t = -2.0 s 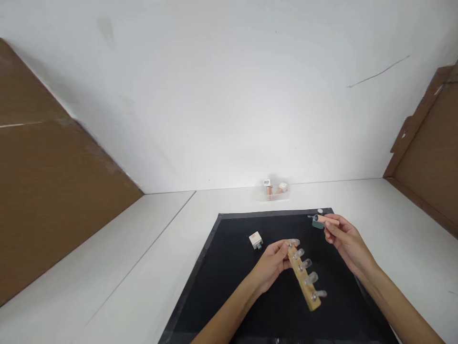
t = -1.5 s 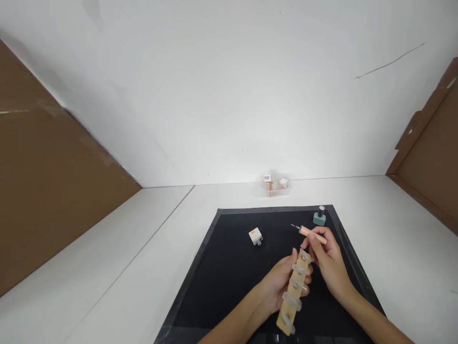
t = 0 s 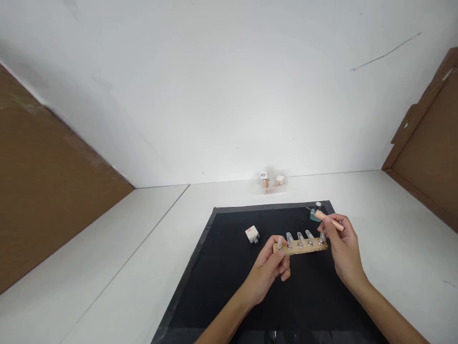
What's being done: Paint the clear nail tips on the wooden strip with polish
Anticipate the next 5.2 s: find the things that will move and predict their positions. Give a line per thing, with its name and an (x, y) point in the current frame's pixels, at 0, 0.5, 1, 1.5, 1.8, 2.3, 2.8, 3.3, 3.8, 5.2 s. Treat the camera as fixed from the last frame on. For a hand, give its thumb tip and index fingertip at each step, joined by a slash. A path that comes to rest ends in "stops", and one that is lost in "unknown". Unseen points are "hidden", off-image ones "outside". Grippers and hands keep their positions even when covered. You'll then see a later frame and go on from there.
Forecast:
wooden strip with clear nail tips: (301, 246) (301, 245) (305, 258) (306, 259) (303, 255) (304, 258) (301, 258) (302, 257) (303, 257) (306, 259)
pink-handled nail polish brush: (328, 220) (327, 220) (314, 234) (310, 241) (313, 238) (316, 237) (312, 242) (314, 243) (319, 236) (317, 246)
left hand: (286, 246)/(286, 247) (286, 245)/(285, 247) (290, 250)/(289, 257) (295, 250)/(294, 259) (290, 248)/(288, 255) (291, 250)/(288, 259) (290, 253)/(290, 262) (290, 252)/(290, 263) (290, 256)/(291, 264) (298, 260)/(297, 267)
right hand: (326, 217)/(326, 221) (326, 216)/(325, 220) (313, 235)/(310, 235) (310, 241)/(307, 242) (311, 239)/(309, 241) (313, 238)/(313, 235) (310, 243)/(308, 242) (312, 243)/(310, 243) (324, 238)/(319, 241) (316, 242)/(315, 253)

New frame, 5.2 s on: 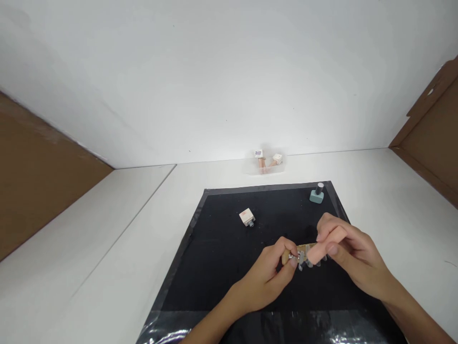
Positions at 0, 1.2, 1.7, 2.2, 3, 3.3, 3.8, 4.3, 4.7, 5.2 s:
wooden strip with clear nail tips: (306, 255) (305, 259) (307, 262) (309, 264) (306, 265) (308, 265) (309, 269) (309, 274) (312, 274) (314, 276)
pink-handled nail polish brush: (324, 247) (317, 243) (318, 242) (317, 245) (320, 238) (315, 244) (314, 248) (322, 243) (315, 252) (318, 253)
left hand: (296, 256)/(295, 264) (293, 258)/(292, 266) (294, 256)/(291, 264) (294, 256)/(291, 263) (289, 258)/(287, 264) stops
right hand: (324, 242)/(321, 255) (313, 237)/(313, 254) (315, 237)/(314, 248) (313, 240)/(311, 248) (320, 232)/(315, 234) (313, 238)/(309, 243) (316, 245)/(309, 248) (322, 240)/(316, 241) (311, 252)/(310, 252) (315, 254)/(316, 260)

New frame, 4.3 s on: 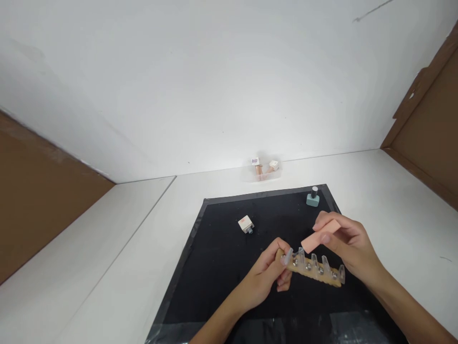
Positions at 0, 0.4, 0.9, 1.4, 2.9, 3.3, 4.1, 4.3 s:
pink-handled nail polish brush: (318, 237) (312, 245) (315, 246) (316, 248) (313, 248) (312, 249) (312, 247) (313, 245)
right hand: (317, 234)/(313, 236) (308, 245)/(308, 246) (313, 247)/(313, 252) (315, 249)/(317, 258) (309, 240)/(306, 254) (306, 256)/(306, 253) (305, 250)/(306, 250) (306, 248)/(306, 249)

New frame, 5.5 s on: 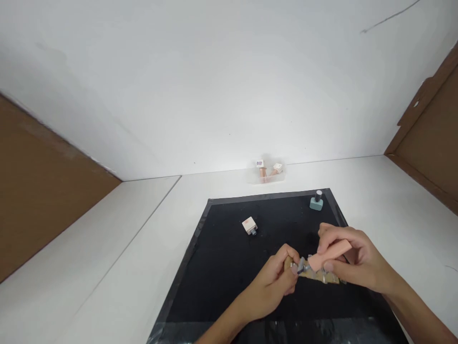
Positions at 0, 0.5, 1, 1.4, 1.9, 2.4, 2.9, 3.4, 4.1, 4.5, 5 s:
wooden strip with clear nail tips: (312, 272) (311, 269) (309, 266) (309, 266) (311, 262) (310, 247) (311, 254) (309, 267) (280, 242) (280, 242) (278, 239)
pink-handled nail polish brush: (326, 256) (326, 255) (326, 260) (328, 244) (331, 235) (330, 214) (324, 218) (323, 219) (326, 243) (323, 242) (321, 257)
left hand: (300, 263)/(296, 272) (301, 267)/(298, 275) (301, 264)/(300, 272) (297, 268)/(297, 274) (302, 270)/(305, 259) (291, 260)/(298, 247) (280, 245)/(300, 251) (287, 283)/(297, 268) (279, 268)/(272, 250) (288, 272)/(271, 255) (288, 264)/(269, 251)
right hand: (318, 263)/(321, 262) (311, 258)/(325, 266) (314, 264)/(325, 270) (317, 243)/(325, 250) (322, 230)/(326, 237) (332, 208)/(333, 214) (324, 210)/(331, 227) (324, 210)/(325, 219) (323, 243)/(321, 241) (321, 240)/(318, 240) (315, 256)/(315, 257)

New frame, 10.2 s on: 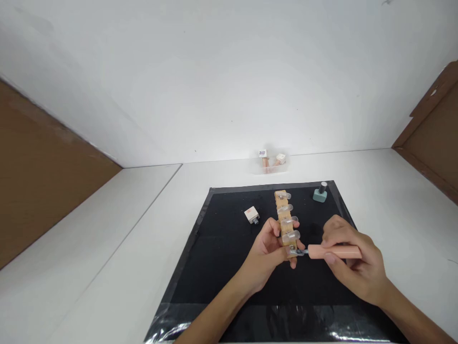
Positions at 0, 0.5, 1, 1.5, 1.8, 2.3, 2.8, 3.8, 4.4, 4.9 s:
wooden strip with clear nail tips: (286, 224) (286, 227) (288, 229) (286, 227) (283, 228) (284, 228) (274, 223) stops
pink-handled nail polish brush: (331, 251) (329, 246) (326, 248) (336, 232) (336, 230) (333, 228) (314, 235) (305, 243) (305, 250) (306, 249)
left hand: (299, 249)/(277, 237) (298, 253)/(275, 240) (300, 256)/(278, 241) (299, 247)/(294, 229) (299, 249)/(296, 224) (289, 235)/(298, 225) (287, 232)/(290, 216) stops
right hand: (323, 250)/(322, 255) (322, 243)/(325, 250) (320, 242)/(325, 252) (331, 225)/(333, 233) (330, 223)/(333, 232) (327, 221)/(328, 229) (312, 237)/(306, 235) (307, 246)/(288, 239) (311, 251)/(284, 253) (313, 253)/(289, 263)

